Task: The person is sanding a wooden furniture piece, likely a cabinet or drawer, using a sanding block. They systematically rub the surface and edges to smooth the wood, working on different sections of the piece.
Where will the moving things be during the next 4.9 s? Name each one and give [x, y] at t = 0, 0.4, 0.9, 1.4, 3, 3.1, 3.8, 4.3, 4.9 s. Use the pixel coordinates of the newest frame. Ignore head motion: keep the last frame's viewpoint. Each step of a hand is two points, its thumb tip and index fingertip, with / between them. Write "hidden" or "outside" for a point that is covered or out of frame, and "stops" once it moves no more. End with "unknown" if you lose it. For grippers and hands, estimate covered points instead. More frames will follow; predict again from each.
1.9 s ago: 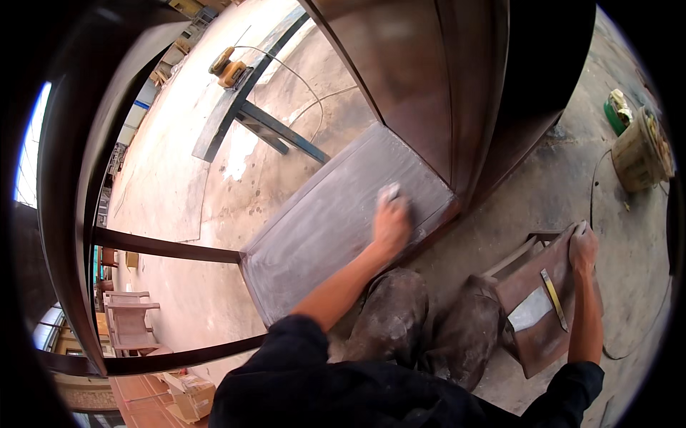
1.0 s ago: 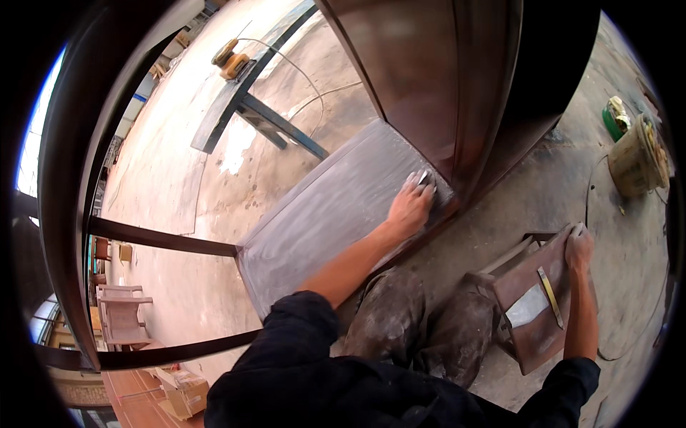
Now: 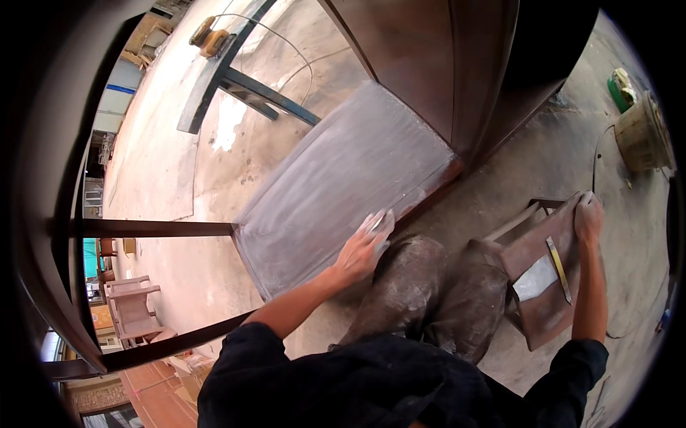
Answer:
folded white sandpaper: [381, 224] [436, 175] [475, 208] [452, 170] [426, 179] [423, 183] [354, 230] [381, 201] [318, 253]
left hand: [390, 239]/[401, 214] [444, 196]/[447, 175] [479, 213]/[480, 193] [456, 195]/[457, 171] [420, 214]/[429, 190] [416, 218]/[425, 194] [361, 252]/[364, 230] [375, 232]/[380, 206] [335, 261]/[338, 239]

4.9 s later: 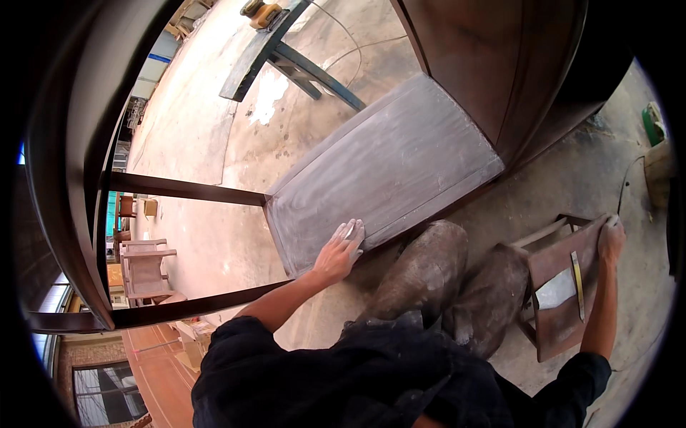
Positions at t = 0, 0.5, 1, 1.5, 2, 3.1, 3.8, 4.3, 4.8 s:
folded white sandpaper: [353, 232] [379, 201] [418, 161] [397, 168] [347, 186] [373, 155] [385, 134] [351, 145] [334, 151]
left hand: [368, 243]/[375, 221] [392, 217]/[393, 191] [415, 190]/[414, 168] [402, 189]/[402, 166] [374, 194]/[368, 174] [384, 168]/[380, 151] [391, 152]/[386, 138] [362, 157]/[360, 142] [349, 160]/[345, 144]

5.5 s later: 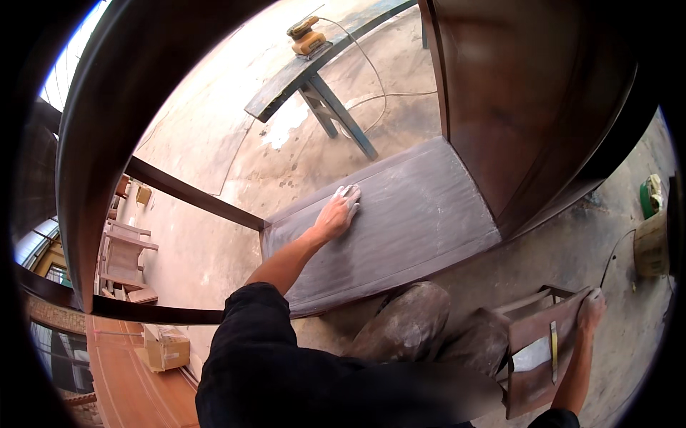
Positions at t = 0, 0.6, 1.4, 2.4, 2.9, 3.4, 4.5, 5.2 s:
folded white sandpaper: [349, 193] [387, 164] [401, 153] [315, 208] [366, 192] [420, 185] [446, 255] [361, 290]
left hand: [363, 203]/[367, 188] [389, 183]/[386, 178] [407, 165]/[402, 162] [336, 211]/[335, 196] [379, 205]/[378, 192] [416, 208]/[419, 191] [445, 274]/[458, 257] [371, 302]/[386, 285]

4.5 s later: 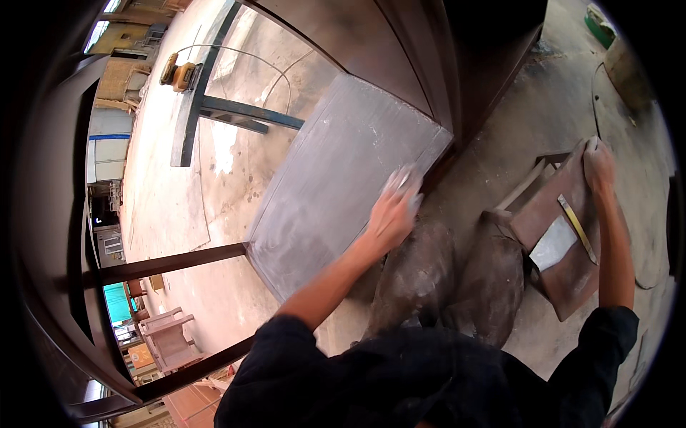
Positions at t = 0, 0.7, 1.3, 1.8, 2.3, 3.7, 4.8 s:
folded white sandpaper: [406, 182] [347, 258] [340, 251] [323, 307] [352, 330] [375, 240] [326, 318]
left hand: [416, 201]/[420, 178] [364, 264]/[367, 242] [331, 254]/[339, 250] [319, 311]/[321, 302] [347, 333]/[344, 324] [211, 365]/[225, 336] [207, 361]/[223, 335]
right hand: [595, 140]/[593, 143] [595, 136]/[593, 143] [594, 131]/[596, 134] [563, 110]/[559, 96] [342, 314]/[349, 315] [383, 248]/[354, 245] [330, 312]/[308, 310]

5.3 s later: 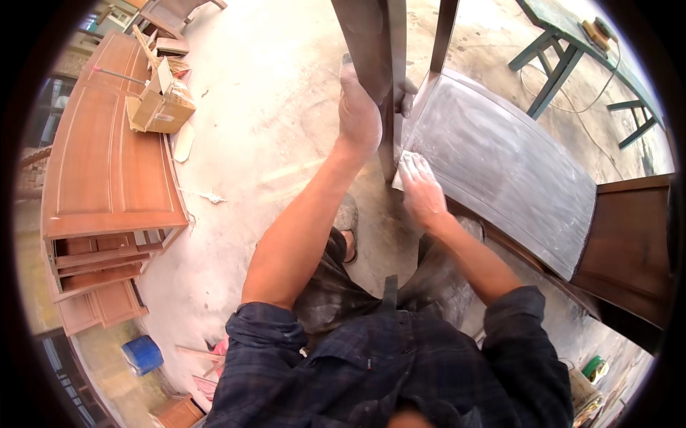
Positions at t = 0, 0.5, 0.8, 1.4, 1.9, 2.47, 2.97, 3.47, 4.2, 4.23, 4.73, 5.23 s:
folded white sandpaper: [402, 174] [406, 180] [439, 201] [416, 182] [435, 170] [516, 213] [508, 200] [533, 139] [528, 130] [522, 124] [503, 105] [477, 85]
left hand: [346, 58]/[409, 88] [351, 58]/[410, 89] [342, 59]/[408, 84] [349, 60]/[406, 85] [336, 62]/[397, 87] [344, 61]/[387, 85] [338, 65]/[381, 90] [356, 67]/[387, 87] [338, 69]/[382, 97] [345, 68]/[389, 96] [355, 72]/[399, 95] [365, 70]/[406, 99]
right hand: [417, 189]/[411, 162] [415, 194]/[412, 167] [436, 208]/[433, 181] [434, 200]/[431, 174] [442, 192]/[440, 170] [501, 232]/[507, 215] [494, 216]/[501, 198] [522, 140]/[524, 134] [493, 122]/[495, 113] [492, 120]/[495, 110] [499, 112]/[502, 107] [475, 97]/[474, 83]

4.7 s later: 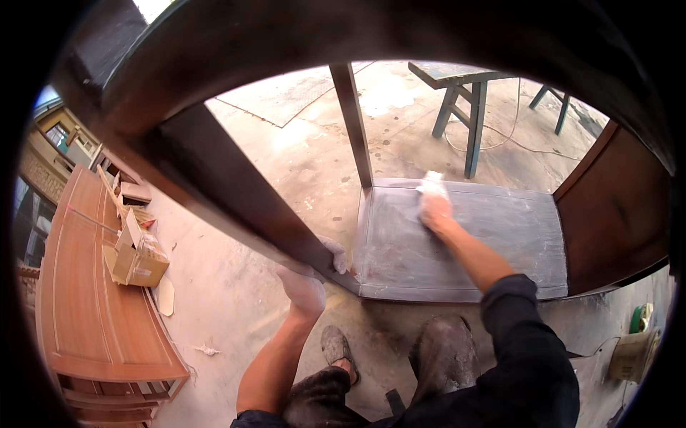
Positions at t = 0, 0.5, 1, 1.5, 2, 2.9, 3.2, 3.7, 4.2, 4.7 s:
folded white sandpaper: [431, 184] [402, 180] [378, 178] [394, 183] [394, 184] [432, 192] [472, 197] [493, 205] [447, 202] [410, 205]
left hand: [278, 250]/[323, 251] [284, 247]/[330, 253] [273, 259]/[328, 246] [278, 254]/[331, 244] [283, 251]/[322, 240] [277, 256]/[329, 248] [252, 267]/[311, 237] [292, 257]/[301, 247] [294, 249]/[304, 243] [308, 242]/[320, 237]
right hand: [430, 194]/[431, 187] [404, 192]/[398, 179] [376, 194]/[371, 179] [397, 197]/[392, 180] [389, 199]/[388, 185] [428, 203]/[427, 199] [451, 210]/[449, 208] [467, 216]/[465, 209] [437, 212]/[435, 203] [424, 211]/[423, 202]

